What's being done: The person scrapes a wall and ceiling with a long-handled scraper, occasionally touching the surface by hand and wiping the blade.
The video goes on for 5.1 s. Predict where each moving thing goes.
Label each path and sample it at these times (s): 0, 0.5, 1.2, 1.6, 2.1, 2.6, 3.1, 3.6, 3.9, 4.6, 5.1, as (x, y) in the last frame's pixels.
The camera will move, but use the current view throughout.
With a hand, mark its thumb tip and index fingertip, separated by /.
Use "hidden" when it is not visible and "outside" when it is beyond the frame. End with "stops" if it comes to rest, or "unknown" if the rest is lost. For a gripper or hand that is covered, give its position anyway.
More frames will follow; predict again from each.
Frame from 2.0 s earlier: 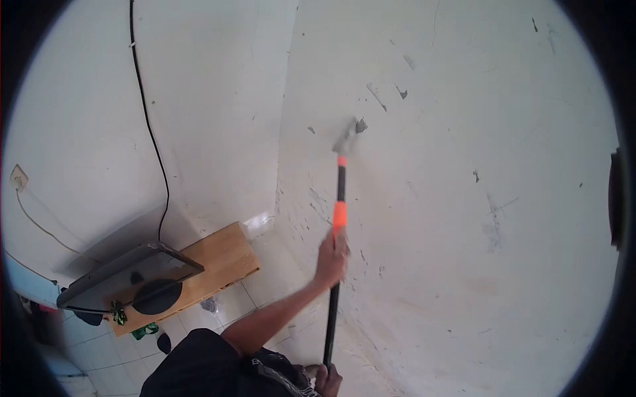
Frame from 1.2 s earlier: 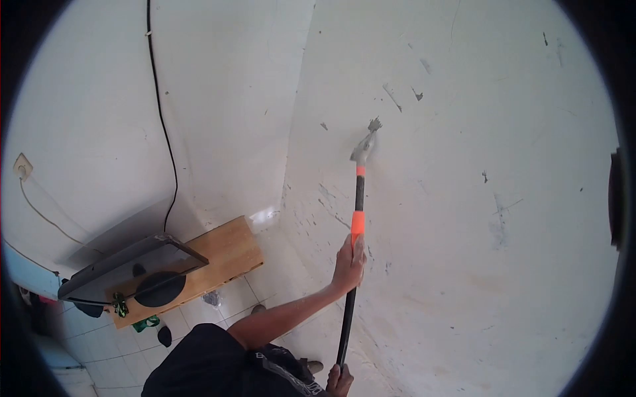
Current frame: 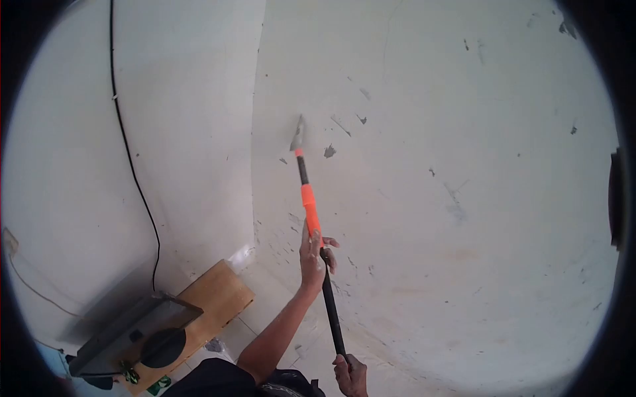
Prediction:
orange and black long-handled scraper: (313, 220) (374, 251) (358, 225) (362, 241) (330, 176) (341, 234) (331, 176) (340, 268) (322, 244) (337, 247) (312, 200)
left hand: (315, 230)/(310, 217) (383, 311)/(368, 275) (374, 279)/(351, 248) (375, 292)/(353, 263) (347, 229)/(324, 197) (354, 280)/(332, 253) (344, 213)/(329, 190) (354, 307)/(335, 285) (338, 283)/(320, 261) (352, 290)/(333, 264) (329, 239)/(307, 216)
right hand: (340, 357)/(336, 360) outside (373, 376)/(358, 360) (363, 382)/(367, 362) (339, 352)/(351, 329) (343, 375)/(350, 359) (344, 339)/(356, 315) (348, 387)/(357, 372) (337, 366)/(347, 351) (345, 379)/(354, 364) (334, 337)/(344, 321)

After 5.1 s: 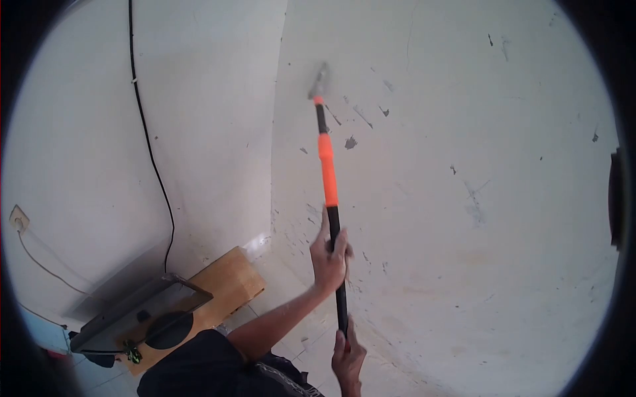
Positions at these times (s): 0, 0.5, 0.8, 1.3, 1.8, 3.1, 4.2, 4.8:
orange and black long-handled scraper: (330, 191) (312, 187) (329, 227) (287, 172) (400, 298) (398, 192) (399, 242) (399, 199)
left hand: (345, 231)/(324, 206) (326, 224)/(310, 202) (342, 264)/(325, 243) (303, 202)/(287, 185) (397, 342)/(387, 314) (412, 250)/(392, 218) (408, 295)/(393, 267) (407, 257)/(387, 217)
right hand: (340, 332)/(353, 316) (329, 329)/(338, 312) (338, 353)/(347, 339) (307, 307)/(317, 291) (357, 396)/(350, 396) (379, 344)/(375, 353) (371, 362)/(365, 368) (364, 351)/(356, 358)

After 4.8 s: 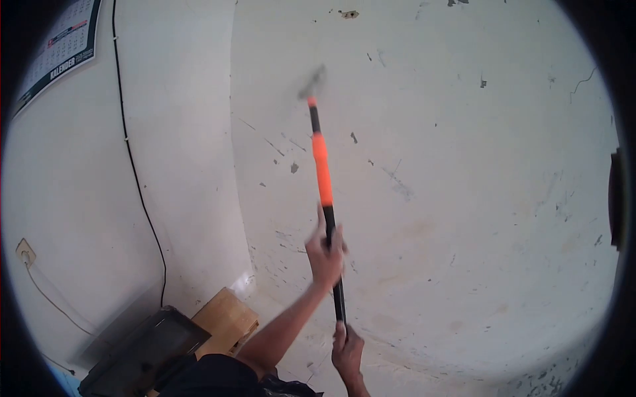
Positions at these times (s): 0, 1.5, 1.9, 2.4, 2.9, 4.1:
orange and black long-handled scraper: (325, 191) (313, 152) (373, 222) (348, 179) (306, 128) (336, 203)
left hand: (340, 228)/(318, 204) (334, 188)/(312, 168) (384, 274)/(361, 243) (365, 232)/(340, 202) (326, 176)/(303, 150) (350, 252)/(328, 225)
right hand: (339, 323)/(338, 335) (336, 297)/(336, 306) (361, 360)/(350, 364) (353, 330)/(348, 340) (322, 297)/(320, 302) (351, 361)/(337, 371)

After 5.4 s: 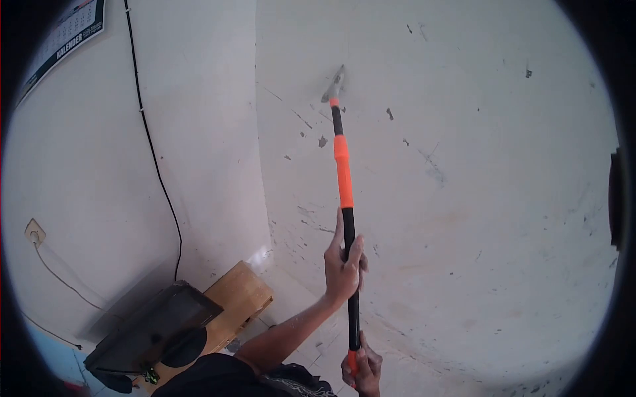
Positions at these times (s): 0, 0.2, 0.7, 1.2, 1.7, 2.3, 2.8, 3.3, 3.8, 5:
orange and black long-handled scraper: (346, 192) (338, 176) (306, 133) (335, 194) (281, 111) (335, 161) (291, 141) (334, 193) (343, 200) (318, 204)
left hand: (362, 237)/(340, 211) (354, 219)/(333, 197) (326, 170)/(307, 150) (353, 232)/(329, 212) (301, 140)/(285, 127) (364, 190)/(359, 183) (321, 167)/(318, 170) (360, 223)/(353, 212) (371, 229)/(362, 219) (339, 234)/(335, 225)
right hand: (363, 350)/(359, 330) (361, 342)/(351, 324) (342, 299)/(339, 282) (361, 339)/(353, 328) (327, 262)/(327, 245) (405, 327)/(402, 308) (348, 306)/(349, 287) (376, 347)/(377, 327) (393, 341)/(390, 325) (355, 338)/(350, 326)

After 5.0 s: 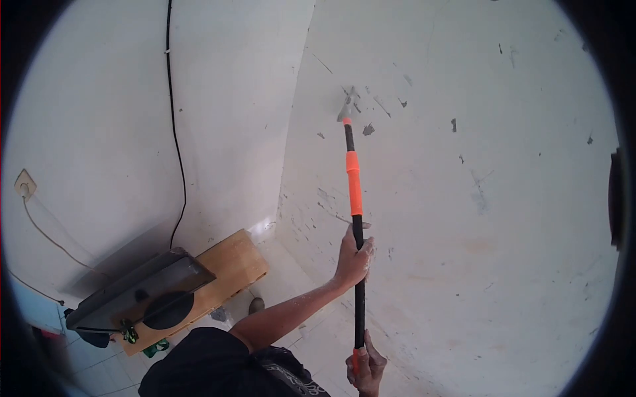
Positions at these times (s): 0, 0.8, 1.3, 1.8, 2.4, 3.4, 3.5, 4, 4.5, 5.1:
orange and black long-handled scraper: (356, 200) (327, 267) (357, 366) (352, 361) (309, 367) (351, 351) (352, 348) (341, 308) (372, 278) (412, 313)
left hand: (372, 238)/(368, 226) (343, 293)/(336, 295) outside/(345, 394) (338, 386)/(334, 381) (329, 224)/(326, 207) (411, 156)/(390, 125) (403, 155)/(381, 126) (332, 227)/(327, 216) (366, 259)/(377, 257) (408, 311)/(415, 312)
right hand: (365, 349)/(360, 334) (335, 379)/(347, 364) outside (331, 396)/outside (285, 394)/outside (336, 384)/(340, 387) (339, 382)/(344, 383) (332, 352)/(337, 351) (365, 331)/(368, 326) (420, 383)/(417, 370)

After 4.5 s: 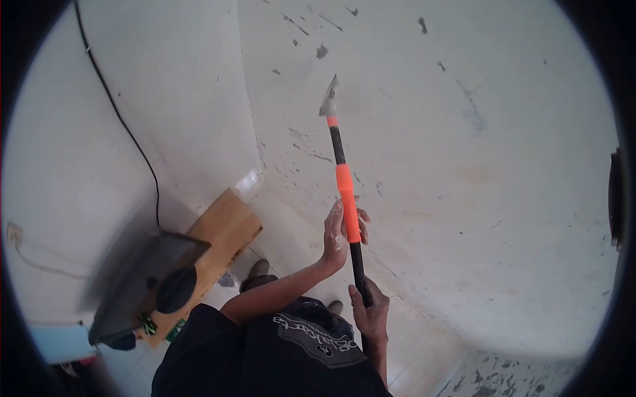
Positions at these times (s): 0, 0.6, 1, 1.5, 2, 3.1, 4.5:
orange and black long-handled scraper: (352, 223) (408, 260) (412, 252) (356, 192) (376, 221) (359, 214) (362, 201)
left hand: (338, 202)/(355, 198) (403, 258)/(412, 258) (409, 252)/(418, 258) (347, 189)/(360, 199) (378, 226)/(387, 236) (360, 215)/(370, 227) (365, 205)/(372, 214)
right hand: (352, 288)/(357, 280) (425, 340)/(422, 324) (424, 341)/(427, 324) (389, 290)/(391, 270) (395, 324)/(400, 306) (382, 313)/(385, 295) (391, 304)/(395, 287)

